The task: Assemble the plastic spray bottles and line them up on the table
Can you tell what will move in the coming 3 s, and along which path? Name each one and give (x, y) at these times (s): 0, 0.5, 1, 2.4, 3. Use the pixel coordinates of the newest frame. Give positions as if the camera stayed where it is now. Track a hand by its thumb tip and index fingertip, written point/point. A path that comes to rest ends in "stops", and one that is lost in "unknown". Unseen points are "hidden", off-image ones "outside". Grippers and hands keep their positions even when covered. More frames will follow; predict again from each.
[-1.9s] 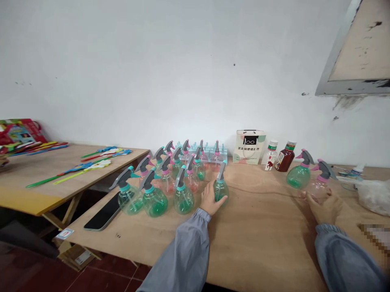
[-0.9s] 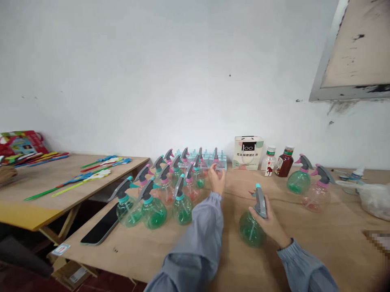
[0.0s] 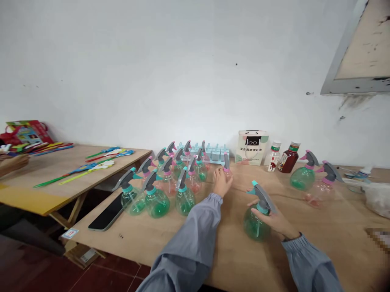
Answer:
green spray bottle with teal collar: (258, 217) (255, 213) (250, 214) (251, 217) (250, 219)
pink spray bottle with grey trigger head: (227, 171) (222, 188) (220, 189) stops
left hand: (231, 176)/(225, 168) (228, 193)/(223, 186) (228, 200)/(217, 184) (226, 202)/(211, 189) (226, 202)/(212, 188)
right hand: (251, 208)/(249, 193) (255, 193)/(249, 191) (251, 191)/(247, 187) (255, 194)/(253, 193) (253, 195)/(251, 194)

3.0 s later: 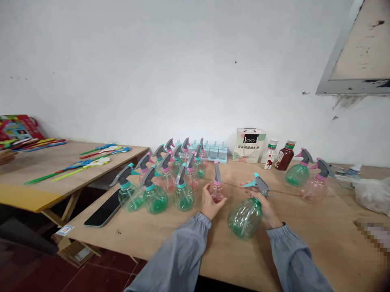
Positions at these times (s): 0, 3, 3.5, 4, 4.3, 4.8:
green spray bottle with teal collar: (247, 213) hidden hidden (339, 207) stops
pink spray bottle with grey trigger head: (217, 188) (218, 188) (218, 187) (229, 195) (234, 201) (240, 201)
left hand: (224, 199)/(210, 185) (224, 199)/(211, 185) (224, 199)/(211, 185) (233, 208)/(224, 189) (223, 201)/(218, 186) (190, 184)/(181, 179)

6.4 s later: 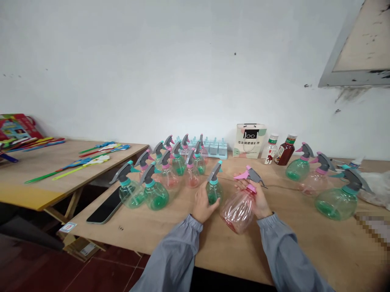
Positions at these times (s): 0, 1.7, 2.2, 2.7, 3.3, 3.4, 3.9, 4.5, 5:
pink spray bottle with grey trigger head: (240, 207) hidden hidden (366, 231) stops
green spray bottle with teal collar: (213, 189) (214, 189) (213, 189) (221, 192) (236, 194) (235, 194) (233, 197) (237, 202) (235, 200)
pink spray bottle with grey trigger head: (191, 173) (191, 173) (191, 173) (191, 173) (191, 173) (190, 170) (199, 178) (202, 181) (203, 181)
left hand: (217, 198)/(209, 181) (217, 198)/(209, 181) (217, 198)/(208, 181) (223, 205)/(215, 182) (195, 178)/(182, 167) (196, 175)/(181, 165) (204, 186)/(195, 175) (206, 188)/(197, 176) (208, 189)/(199, 176)

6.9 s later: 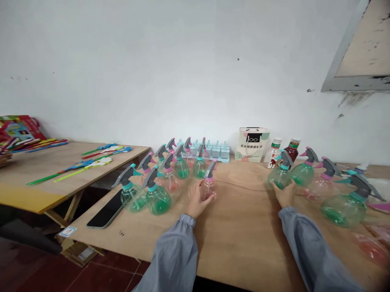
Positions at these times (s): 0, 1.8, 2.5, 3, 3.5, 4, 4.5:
pink spray bottle with grey trigger head: (208, 186) hidden (240, 203) (246, 206) (245, 210) (247, 215) (244, 210)
green spray bottle with teal collar: (200, 165) (201, 163) (208, 187) (211, 191) stops
left hand: (212, 195)/(204, 181) (207, 167)/(195, 156) (214, 189)/(204, 180) (214, 191)/(209, 181) stops

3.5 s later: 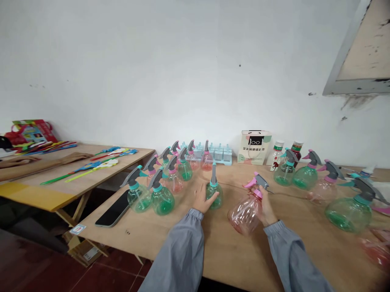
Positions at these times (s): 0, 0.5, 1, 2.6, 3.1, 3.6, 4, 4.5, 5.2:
pink spray bottle with grey trigger head: (247, 211) (249, 216) (246, 211) (299, 194) (306, 188) (305, 184) stops
green spray bottle with teal collar: (213, 192) (213, 191) (213, 192) (214, 192) (214, 192) (214, 192) (224, 196) (248, 208) (249, 207)
pink spray bottle with grey trigger head: (207, 158) (207, 158) (207, 158) (207, 158) (207, 158) (207, 158) (207, 158) (207, 158) (211, 166)
left hand: (216, 192)/(212, 183) (216, 193)/(212, 183) (216, 192)/(211, 183) (217, 193)/(213, 181) (218, 192)/(213, 180) (218, 192)/(213, 182) (223, 196)/(220, 185) (223, 182)/(220, 172) (214, 170)/(209, 164)
right hand: (258, 183)/(249, 185) (257, 186)/(250, 187) (254, 186)/(250, 185) (292, 182)/(298, 179) (294, 190)/(314, 188) (295, 186)/(314, 185) (266, 194)/(273, 182) (243, 195)/(250, 181) (248, 193)/(245, 186)

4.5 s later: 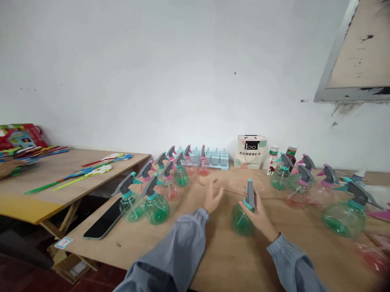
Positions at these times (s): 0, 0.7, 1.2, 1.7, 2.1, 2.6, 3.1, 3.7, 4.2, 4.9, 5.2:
green spray bottle with teal collar: (245, 215) (247, 214) (247, 219) (240, 219) (242, 219) (242, 218) (243, 219) (313, 219) (323, 215) stops
pink spray bottle with grey trigger head: (204, 164) (207, 173) (211, 196) (212, 197) (212, 197) (212, 197) (212, 197) (212, 197) (212, 197) (213, 198) (223, 205)
left hand: (220, 188)/(217, 178) (211, 175)/(206, 169) (218, 206)/(208, 188) (218, 207)/(209, 189) (218, 207)/(209, 189) (218, 207)/(210, 190) (218, 207)/(209, 189) (218, 207)/(209, 189) (218, 207)/(209, 189) (219, 209)/(211, 189) (224, 215)/(219, 191)
right hand: (240, 201)/(247, 187) (244, 200)/(242, 192) (249, 189)/(243, 193) (248, 191)/(243, 194) (250, 191)/(245, 192) (251, 192)/(247, 191) (251, 191)/(247, 191) (316, 203)/(325, 201) (322, 196)/(351, 201) unknown

